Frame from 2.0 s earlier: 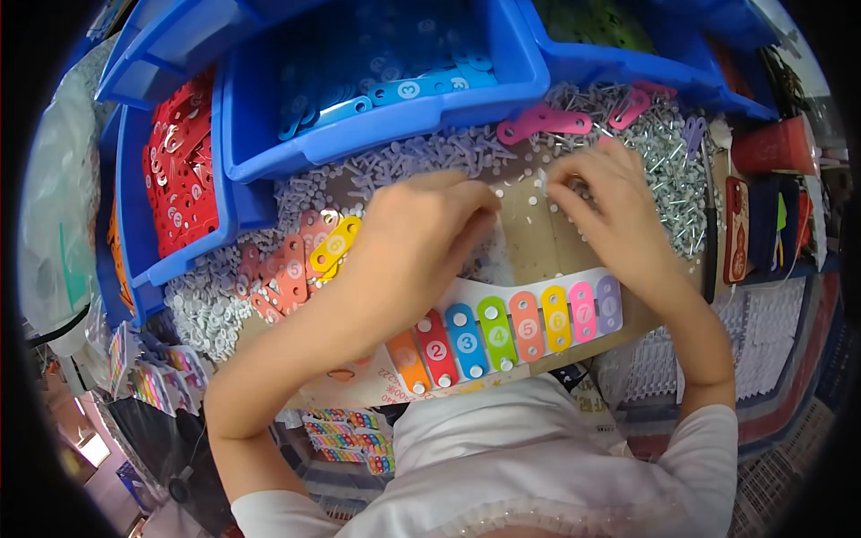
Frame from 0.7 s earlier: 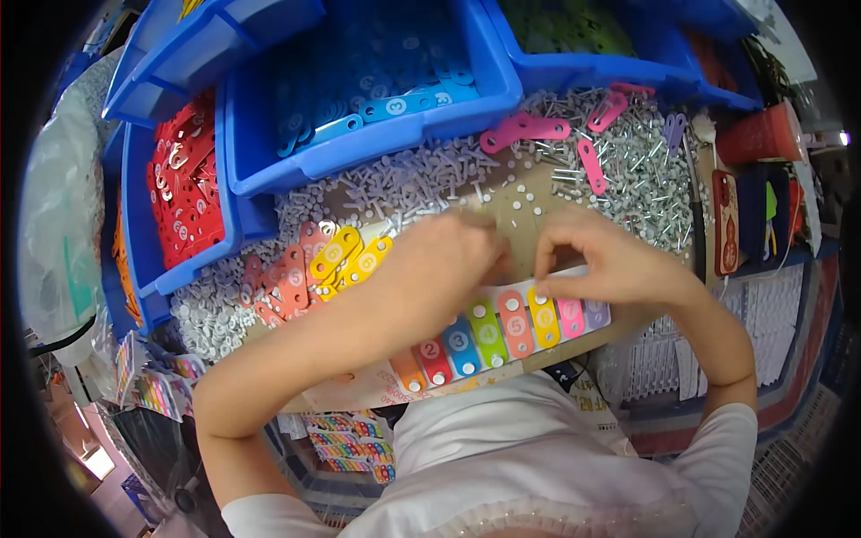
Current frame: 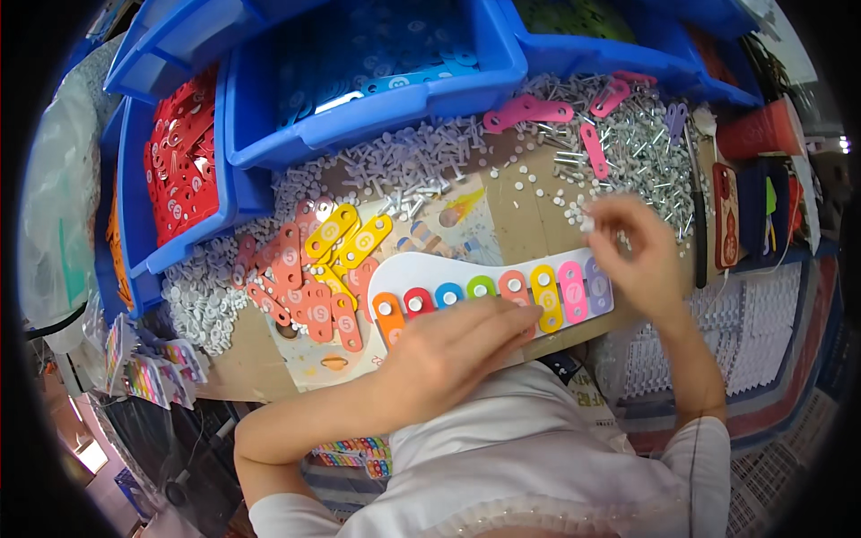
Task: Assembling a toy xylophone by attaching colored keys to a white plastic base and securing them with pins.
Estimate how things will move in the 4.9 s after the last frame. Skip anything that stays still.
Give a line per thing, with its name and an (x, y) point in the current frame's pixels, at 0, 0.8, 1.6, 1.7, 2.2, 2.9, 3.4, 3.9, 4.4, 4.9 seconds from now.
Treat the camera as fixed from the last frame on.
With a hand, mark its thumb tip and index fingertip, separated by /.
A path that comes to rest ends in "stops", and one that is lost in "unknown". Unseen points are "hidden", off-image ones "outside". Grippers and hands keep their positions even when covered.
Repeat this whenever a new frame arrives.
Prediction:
small white pin: hidden hidden hidden (546, 129) (603, 262) (593, 267) (601, 269) stops
small white pin: hidden hidden hidden hidden hidden hidden hidden (538, 129) (608, 301) (601, 310)
left hand: (512, 338)/(528, 316) (503, 363)/(528, 344) (449, 200)/(467, 179) (467, 174)/(481, 160) (562, 270)/(557, 257) (566, 276)/(542, 274) (555, 276)/(544, 242) (457, 196)/(466, 182) (558, 308)/(556, 301) (578, 311)/(569, 297)
right hand: (583, 239)/(586, 227) (559, 352)/(559, 338) (523, 143)/(522, 134) (548, 145)/(551, 136) (607, 269)/(612, 255) (597, 295)/(596, 276) (566, 185)/(566, 168) (547, 154)/(544, 135) (603, 312)/(618, 305) (587, 329)/(597, 317)

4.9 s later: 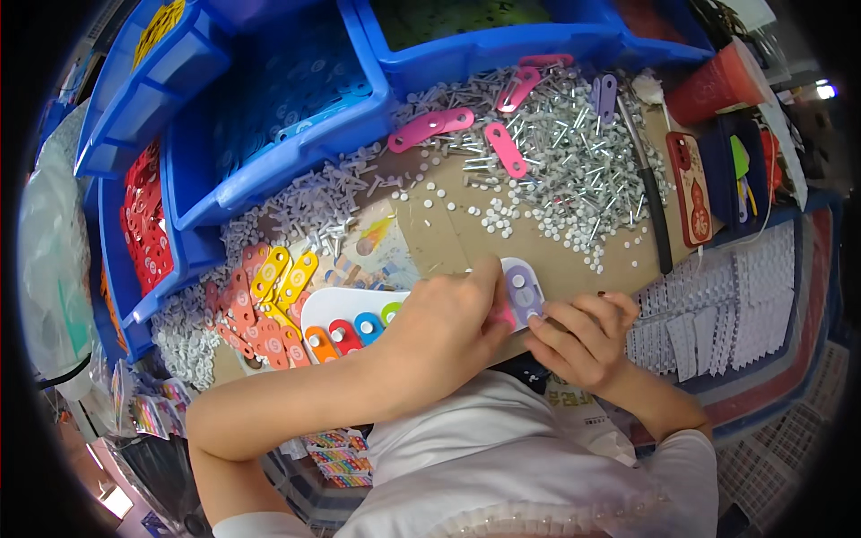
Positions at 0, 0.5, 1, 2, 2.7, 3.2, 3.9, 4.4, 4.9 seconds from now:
toy xylophone with colored keys: (410, 317) (410, 317) (427, 323) (420, 324) (401, 322) (423, 310) (425, 321) (427, 324) (434, 322)
hammer with black handle: (648, 180) (662, 178) (592, 313) (501, 345) (429, 366) (478, 423) (519, 384) (578, 395) (655, 384)
left hand: (508, 321)/(497, 308) (312, 298)/(307, 273) (338, 332)/(329, 317) (338, 330)/(331, 306) (345, 337)/(332, 299) (409, 391)/(380, 314) (408, 399)/(377, 313) (447, 399)/(405, 301) (465, 364)/(409, 273)
right hand: (532, 336)/(538, 323) (635, 109)/(639, 97) (586, 293)/(564, 283) (493, 356)/(496, 340) (430, 390)/(432, 375) (460, 429)/(469, 411) (517, 405)/(524, 388) (530, 397)/(539, 386) (607, 392)/(605, 385)

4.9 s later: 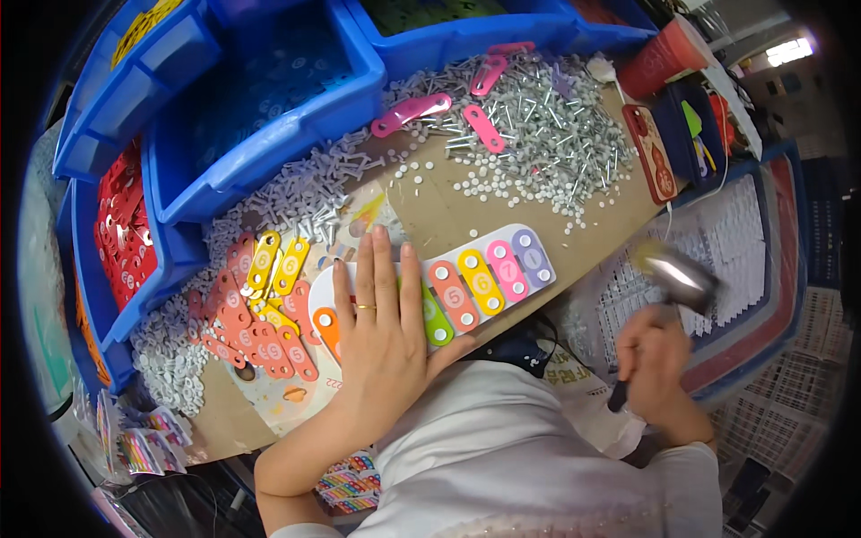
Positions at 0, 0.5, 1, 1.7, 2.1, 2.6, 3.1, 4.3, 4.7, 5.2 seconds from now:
toy xylophone with colored keys: (436, 299) (434, 303) (432, 310) (259, 481) (337, 460) (328, 493) hidden hidden hidden hidden
hammer with black handle: (662, 316) (610, 197) (605, 157) stops
left hand: (470, 340)/(405, 251) (454, 349)/(394, 257) (369, 376)/(344, 352) (285, 482)/(273, 481) (333, 473)/(329, 467) (331, 485)/(335, 475) (202, 515)/(192, 513) (216, 248)/(213, 216) (343, 314)/(343, 281) (300, 309)/(282, 269)
right hand: (618, 336)/(612, 334) (601, 187)/(601, 178) (547, 251)/(538, 234) (537, 292)/(501, 282) (584, 142)/(569, 143) (579, 150)/(573, 141) (567, 209)/(533, 202) (632, 38)/(637, 21) outside unknown

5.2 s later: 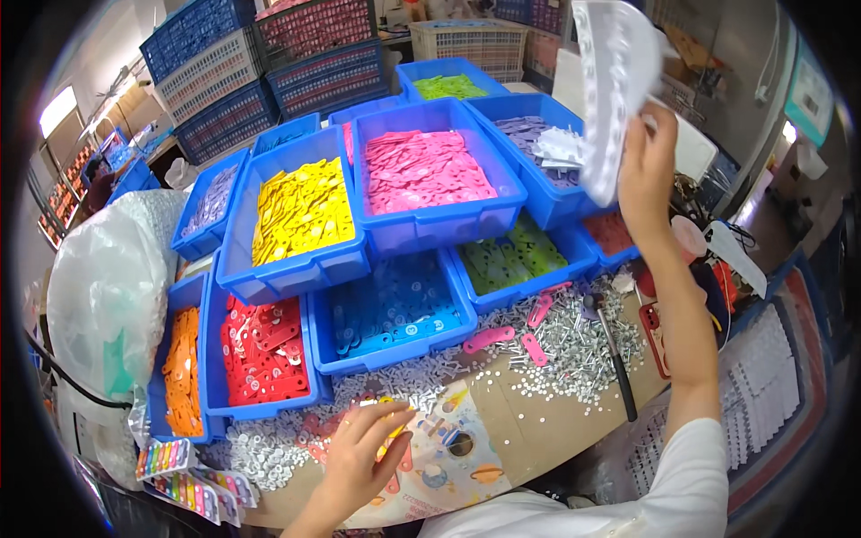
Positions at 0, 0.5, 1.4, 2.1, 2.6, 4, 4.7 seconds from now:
empty white plastic xylophone base: (613, 94) (504, 457) (490, 423) (483, 416) (484, 417) (482, 427) (482, 427)
red drink cup with lid and straw: (683, 245) (683, 245) (678, 271) (542, 461) (546, 455) (583, 450) (641, 467)
left hand: (413, 440)/(412, 418) (457, 487)/(490, 467) (463, 472)/(472, 427) (463, 444)/(481, 412) (464, 444)/(484, 412) (476, 421)/(484, 391) (604, 284)/(613, 278)
right hand: (625, 119)/(631, 108) (526, 411)/(521, 392) (654, 275)/(687, 244) (517, 496)/(537, 443) (528, 478)/(548, 443) (562, 482)/(596, 418) (642, 448)/(615, 431)

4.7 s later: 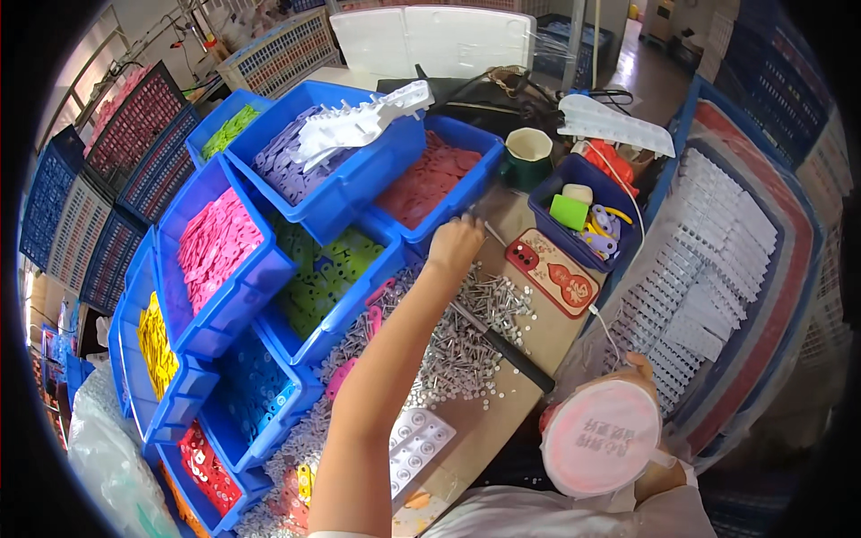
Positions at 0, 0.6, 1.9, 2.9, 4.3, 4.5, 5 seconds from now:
red drink cup with lid and straw: (595, 433) (626, 429) (636, 414) (646, 404) (560, 404) (599, 407) (598, 376)
red plastic bag: (609, 161) (609, 161) (609, 161) (632, 141) (482, 183) (470, 198) (489, 187)
crumpled white tissue: (465, 219) (494, 193) (461, 235) (461, 235) hidden hidden hidden
left hand: (464, 239)/(472, 227) (486, 217)/(498, 209) (578, 172)/(577, 171) (615, 90)/(632, 94) (464, 232)/(476, 197) (458, 245)/(474, 217) (463, 217)/(482, 186)
right hand: (581, 418)/(551, 397) (616, 398)/(604, 377) (644, 390)/(652, 359) (636, 370)/(626, 335) (544, 456)/(581, 350) (579, 444)/(609, 361) (564, 429)/(613, 334)

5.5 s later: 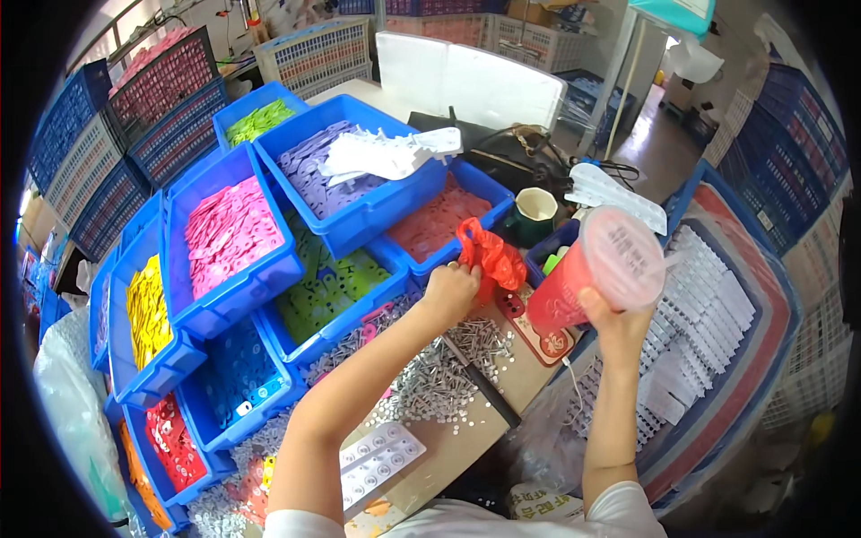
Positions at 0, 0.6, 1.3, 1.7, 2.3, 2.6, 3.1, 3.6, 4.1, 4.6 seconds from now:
red drink cup with lid and straw: (599, 269) (581, 417) (508, 501) (570, 514) (581, 508) (558, 493) (512, 469) (555, 267) (508, 230) (514, 226)
red plastic bag: (491, 260) (475, 256) (468, 265) (459, 268) (459, 269) (465, 273) (482, 261) (479, 262) (482, 287) (478, 284)
left hand: (476, 288)/(468, 273) (492, 289)/(484, 270) (473, 300)/(474, 286) (458, 289)/(459, 279) (454, 289)/(456, 282) (458, 294)/(459, 287) (479, 287)/(488, 276) (492, 326)/(495, 296) (486, 322)/(482, 291) (480, 327)/(480, 294)
right hand: (577, 295)/(621, 238) (593, 440)/(606, 365) (496, 528)/(484, 496) outside/(543, 496) outside/(557, 505) (526, 534)/(547, 478) (491, 504)/(506, 435) (529, 276)/(572, 222) (488, 222)/(525, 196) (500, 236)/(541, 193)

